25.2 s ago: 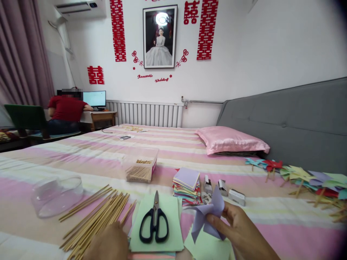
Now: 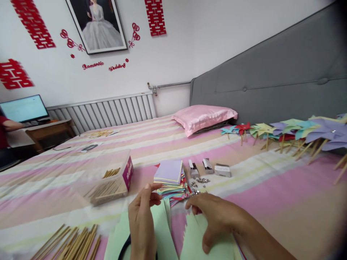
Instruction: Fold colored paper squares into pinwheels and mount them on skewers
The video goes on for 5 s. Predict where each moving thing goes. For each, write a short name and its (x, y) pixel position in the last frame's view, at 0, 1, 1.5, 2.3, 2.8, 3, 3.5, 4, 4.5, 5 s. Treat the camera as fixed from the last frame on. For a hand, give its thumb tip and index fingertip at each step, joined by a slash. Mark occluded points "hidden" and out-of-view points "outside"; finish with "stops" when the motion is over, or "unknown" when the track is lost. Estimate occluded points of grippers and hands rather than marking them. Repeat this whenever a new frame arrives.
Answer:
light green slit paper square: (205, 240) (187, 168) (171, 193) (175, 203) (180, 211) (181, 212) (184, 214) (185, 211) (184, 210) (180, 205)
left hand: (149, 184)/(161, 185) (157, 184)/(172, 201) (158, 183)/(169, 180) (172, 192)/(176, 185) (179, 195)/(186, 191) (182, 194)/(189, 193) (186, 197)/(192, 193) (187, 202)/(193, 201) (190, 204)/(191, 202) (182, 196)/(187, 198)
right hand: (207, 253)/(186, 209) (205, 161)/(206, 162) (192, 204)/(195, 202) (195, 200)/(189, 197) (194, 209)/(194, 211) (191, 211)/(193, 210) (190, 209)/(192, 211) (190, 204)/(193, 208) (188, 204)/(192, 205) (190, 196)/(189, 190)

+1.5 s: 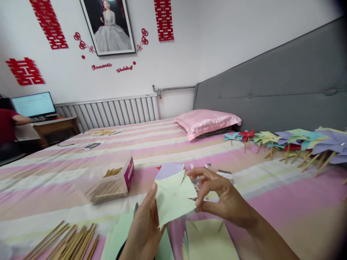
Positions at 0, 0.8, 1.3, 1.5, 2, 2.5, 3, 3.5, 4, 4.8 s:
light green slit paper square: (175, 196) (178, 207) (183, 215) (184, 216) (187, 218) (187, 215) (186, 214) (183, 209) (184, 209) (183, 204)
left hand: (161, 185)/(172, 183) (174, 196)/(178, 188) (182, 198)/(188, 196) (184, 198)/(191, 198) (188, 201)/(194, 198) (189, 207)/(195, 206) (191, 209)/(193, 207) (184, 200)/(189, 203) (187, 202)/(190, 201) (190, 199)/(191, 193)
right hand: (194, 209)/(197, 208) (197, 205)/(191, 201) (196, 215)/(196, 216) (193, 216)/(194, 215) (192, 215)/(193, 216) (192, 209)/(195, 213) (190, 209)/(193, 210) (192, 200)/(191, 195) (192, 200)/(191, 194) (190, 196)/(188, 166)

